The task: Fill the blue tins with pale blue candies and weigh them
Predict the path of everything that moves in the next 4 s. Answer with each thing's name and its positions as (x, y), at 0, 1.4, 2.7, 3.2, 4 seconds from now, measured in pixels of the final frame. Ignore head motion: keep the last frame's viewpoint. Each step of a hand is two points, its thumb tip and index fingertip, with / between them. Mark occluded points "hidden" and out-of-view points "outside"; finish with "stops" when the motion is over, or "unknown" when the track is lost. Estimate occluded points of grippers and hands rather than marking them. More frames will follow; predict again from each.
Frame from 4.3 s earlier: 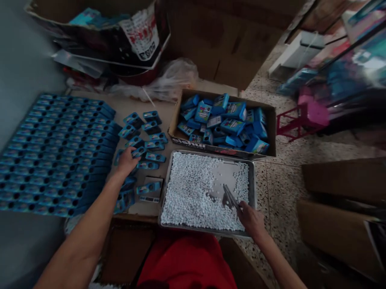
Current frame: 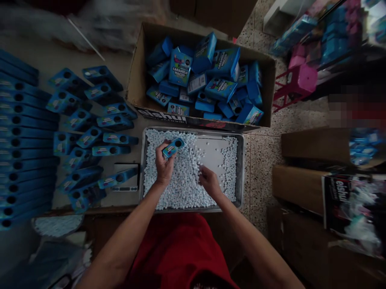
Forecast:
blue candy tin: (174, 148) (159, 169) (161, 172) (158, 175) (164, 181)
narrow metal scoop: (197, 163) (196, 176) (218, 174) (191, 165) (204, 168)
left hand: (177, 153)/(168, 146) (162, 174)/(155, 165) (161, 177)/(156, 169) (160, 180)/(154, 172) (170, 188)/(161, 179)
right hand: (200, 178)/(196, 173) (202, 180)/(198, 180) (231, 180)/(226, 181) (202, 168)/(198, 168) (217, 174)/(213, 176)

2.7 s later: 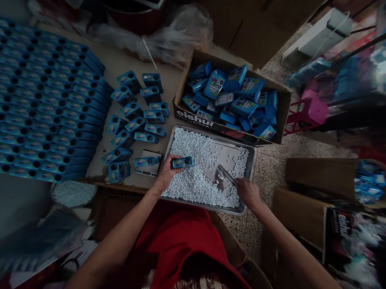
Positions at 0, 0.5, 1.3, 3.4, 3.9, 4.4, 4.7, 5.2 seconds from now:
blue candy tin: (183, 162) (177, 165) (186, 167) hidden (87, 150) (73, 158) (64, 162) (115, 170)
narrow metal scoop: (227, 176) (207, 163) (216, 168) stops
left hand: (182, 167)/(179, 159) (179, 170)/(176, 162) (189, 176)/(184, 167) unknown
right hand: (238, 183)/(233, 184) (216, 167)/(212, 166) (227, 176)/(222, 177) (151, 166)/(148, 165) (137, 179)/(139, 173) (126, 183)/(133, 171) (117, 170)/(124, 164) (157, 162)/(161, 155)

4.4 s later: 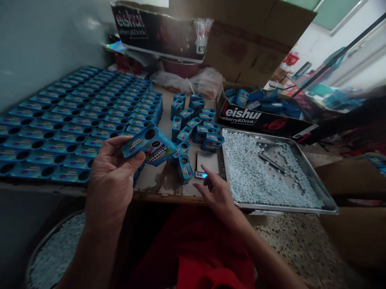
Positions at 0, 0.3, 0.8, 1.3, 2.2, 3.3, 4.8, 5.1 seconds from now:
blue candy tin: (149, 145) (136, 152) (176, 172) (179, 172) (183, 172) stops
blue candy tin: (212, 142) (212, 142) (212, 142) (226, 137) (236, 144) (217, 149) (211, 154) (211, 154)
left hand: (147, 152)/(131, 139) (133, 161)/(115, 146) (180, 176)/(173, 167) (206, 155)/(208, 136) (238, 153)/(234, 140) (183, 165)/(177, 155) (196, 157)/(199, 149) (200, 156)/(205, 144)
right hand: (194, 183)/(199, 168) (176, 173)/(184, 165) (223, 154)/(226, 146) (226, 145)/(229, 137) (253, 153)/(251, 151) (221, 152)/(219, 142) (247, 169)/(244, 167) (244, 160)/(243, 157)

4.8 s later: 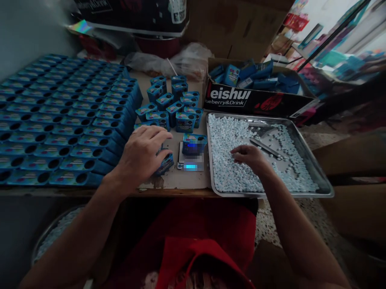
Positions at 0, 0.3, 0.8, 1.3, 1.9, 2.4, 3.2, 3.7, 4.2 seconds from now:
blue candy tin: (165, 164) (165, 164) (165, 164) (165, 164) (165, 164) (165, 164) (165, 164) (175, 153) (194, 145)
blue candy tin: (194, 144) (194, 144) (194, 144) (194, 144) (194, 144) (194, 143) (190, 129) (118, 161) (121, 167)
left hand: (168, 149)/(171, 140) (175, 146)/(180, 133) (176, 144)/(180, 134) (175, 142)/(181, 131) (186, 147)/(193, 132) (186, 146)/(189, 129) (188, 133)/(191, 121) (116, 163)/(124, 154) (116, 166)/(125, 156)
right hand: (233, 157)/(231, 155) (226, 147)/(227, 144) (204, 138)/(196, 140) (223, 139)/(228, 142) (228, 146)/(228, 144) (217, 155)/(216, 152) (212, 138)/(210, 139) (173, 157)/(170, 144) (221, 157)/(220, 146)

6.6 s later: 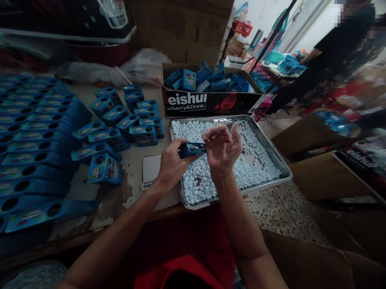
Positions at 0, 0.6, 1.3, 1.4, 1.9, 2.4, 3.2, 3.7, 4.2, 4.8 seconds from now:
blue candy tin: (192, 149) (163, 151) (150, 163) (150, 163) (150, 163) (150, 163) (150, 163) (150, 163) (102, 162) (57, 194)
left hand: (199, 155)/(192, 145) (167, 158)/(158, 147) (131, 172)/(117, 156) (131, 170)/(116, 153) (127, 165)/(118, 150) (135, 169)/(127, 154) (120, 173)/(116, 161) (134, 169)/(131, 151) (104, 167)/(100, 148) (61, 193)/(76, 176)
right hand: (237, 122)/(215, 134) (211, 150)/(212, 148) (210, 147)/(210, 153) (213, 140)/(212, 146) (194, 143)/(198, 145) (188, 152)/(190, 153) (168, 135)/(174, 135) (195, 156)/(198, 151) (149, 151)/(146, 151) (127, 158)/(131, 163)

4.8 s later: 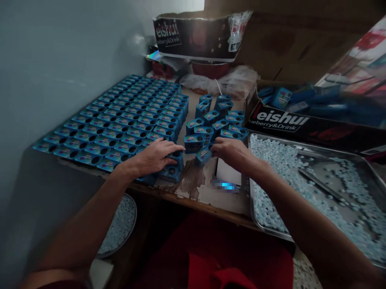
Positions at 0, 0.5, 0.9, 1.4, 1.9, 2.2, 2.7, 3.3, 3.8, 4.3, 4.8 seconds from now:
blue candy tin: (174, 158) (171, 162) (168, 165) (166, 168) stops
blue candy tin: (205, 154) (237, 166) (239, 165) (239, 165) (239, 165) (250, 163) (271, 159) (280, 162) (284, 165) (256, 159) (237, 163)
left hand: (177, 159)/(185, 151) (162, 183)/(183, 171) (214, 179)/(224, 161) (225, 166)/(225, 154) (225, 170)/(224, 147) (247, 168)/(245, 156) (264, 166)/(262, 153) (279, 170)/(274, 157) (286, 175)/(280, 162) (255, 167)/(249, 154) (230, 161)/(222, 143)
right hand: (217, 152)/(217, 157) (244, 169)/(243, 172) (293, 173)/(287, 171) (262, 190)/(257, 178) (299, 171)/(297, 172) (296, 158)/(299, 163) (342, 142)/(326, 157) (356, 134)/(333, 147) (370, 142)/(340, 145) (344, 170)/(327, 176) (276, 186)/(276, 176)

